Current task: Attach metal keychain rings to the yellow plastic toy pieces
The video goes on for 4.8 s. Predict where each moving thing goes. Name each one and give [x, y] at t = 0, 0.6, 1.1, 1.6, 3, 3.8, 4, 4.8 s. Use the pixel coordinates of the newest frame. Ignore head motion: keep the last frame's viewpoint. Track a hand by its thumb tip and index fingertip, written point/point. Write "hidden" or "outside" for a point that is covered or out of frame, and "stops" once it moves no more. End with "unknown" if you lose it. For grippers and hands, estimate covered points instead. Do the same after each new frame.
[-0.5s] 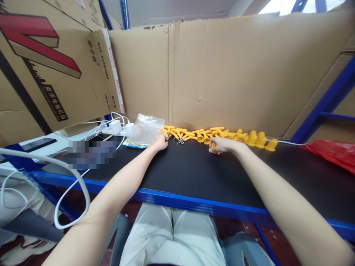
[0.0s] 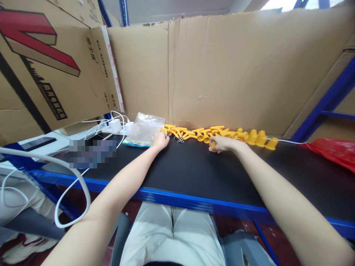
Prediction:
yellow T-handle corkscrew: [164, 132] [163, 129] [166, 131] [173, 132] [178, 144] stops
yellow plastic corkscrew sleeve: [213, 144] [213, 145] [213, 145] [213, 145] [211, 145] [211, 147] [207, 147] [202, 144]
left hand: [167, 137]/[166, 139] [164, 128]/[165, 129] [170, 136]/[173, 130] [178, 130]/[181, 129] [175, 146]/[177, 143] stops
right hand: [211, 151]/[210, 147] [211, 150]/[210, 147] [212, 151]/[210, 147] [211, 151]/[210, 147] [210, 150]/[211, 144] [216, 152]/[213, 148] [211, 152]/[208, 148] [204, 149]/[202, 145]

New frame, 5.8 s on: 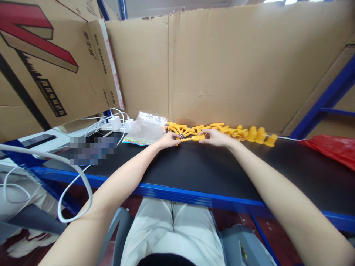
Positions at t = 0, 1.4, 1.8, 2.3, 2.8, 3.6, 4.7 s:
right hand: [200, 142]/[199, 137] [198, 137]/[197, 136] [197, 138]/[197, 135] [198, 133]/[201, 144] [198, 141]/[198, 133] [199, 140]/[196, 132] [199, 138]/[199, 134]

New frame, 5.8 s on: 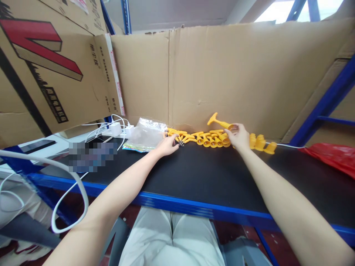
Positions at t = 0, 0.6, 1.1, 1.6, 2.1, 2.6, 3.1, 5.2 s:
yellow T-handle corkscrew: [215, 120] [212, 129] [210, 132] [210, 132] [210, 132] [210, 132] [210, 132] hidden
yellow plastic corkscrew sleeve: [229, 126] [222, 133] [220, 133] [219, 133] [219, 133] [219, 133] [219, 133] hidden
left hand: [178, 145]/[180, 138] [178, 146]/[179, 141] [178, 147]/[180, 141] [178, 147]/[180, 141] [178, 148]/[180, 142] [178, 148]/[180, 142] [178, 148]/[180, 142] [162, 147]/[165, 141]
right hand: [225, 130]/[231, 125] [217, 138]/[224, 136] [215, 139]/[223, 136] [215, 139]/[220, 139] [214, 139]/[220, 137] [218, 134]/[223, 131] [270, 148]/[278, 142] unknown

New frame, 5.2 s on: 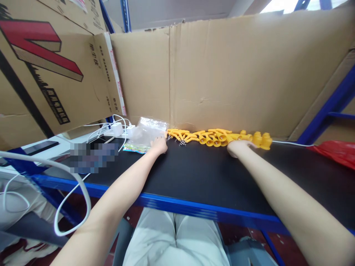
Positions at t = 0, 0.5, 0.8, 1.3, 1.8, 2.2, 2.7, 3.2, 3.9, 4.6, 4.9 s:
yellow T-handle corkscrew: hidden hidden hidden [168, 134] [168, 134] [169, 135] [172, 130] [173, 129] [174, 141] [183, 140] [183, 141]
yellow plastic corkscrew sleeve: hidden [225, 150] [215, 149] [214, 149] [213, 148] [213, 149] [213, 149] [213, 148] [213, 149] [198, 144] [199, 146]

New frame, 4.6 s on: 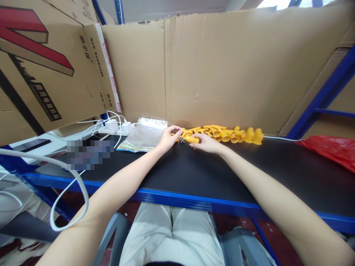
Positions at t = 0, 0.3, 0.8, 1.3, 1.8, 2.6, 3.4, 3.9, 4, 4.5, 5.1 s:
yellow T-handle corkscrew: [179, 136] [178, 137] [177, 141] [176, 145] [177, 138] stops
yellow plastic corkscrew sleeve: [193, 140] [194, 142] [194, 143] [200, 142] [202, 140] [198, 139] [195, 136] stops
left hand: [183, 131]/[182, 131] [188, 137]/[186, 136] [175, 144]/[181, 137] [173, 146]/[176, 145] [174, 142]/[177, 140] [180, 142]/[181, 138] [177, 141]/[178, 136] stops
right hand: [190, 145]/[189, 141] [190, 147]/[189, 145] [191, 149]/[192, 147] [198, 148]/[198, 145] [201, 146]/[200, 143] [200, 145]/[196, 135] [197, 139]/[196, 137] [196, 136]/[196, 139] [197, 138]/[195, 136] [198, 140]/[198, 134] [197, 140]/[199, 137]

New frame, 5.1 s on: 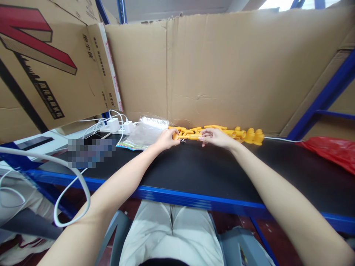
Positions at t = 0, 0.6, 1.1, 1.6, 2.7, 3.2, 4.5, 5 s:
right hand: [198, 140]/[200, 137] [194, 143]/[193, 136] [195, 142]/[194, 141] [194, 144]/[196, 143] [197, 137]/[197, 138] [196, 143]/[197, 145] [196, 144]/[197, 145] [194, 145]/[188, 134]

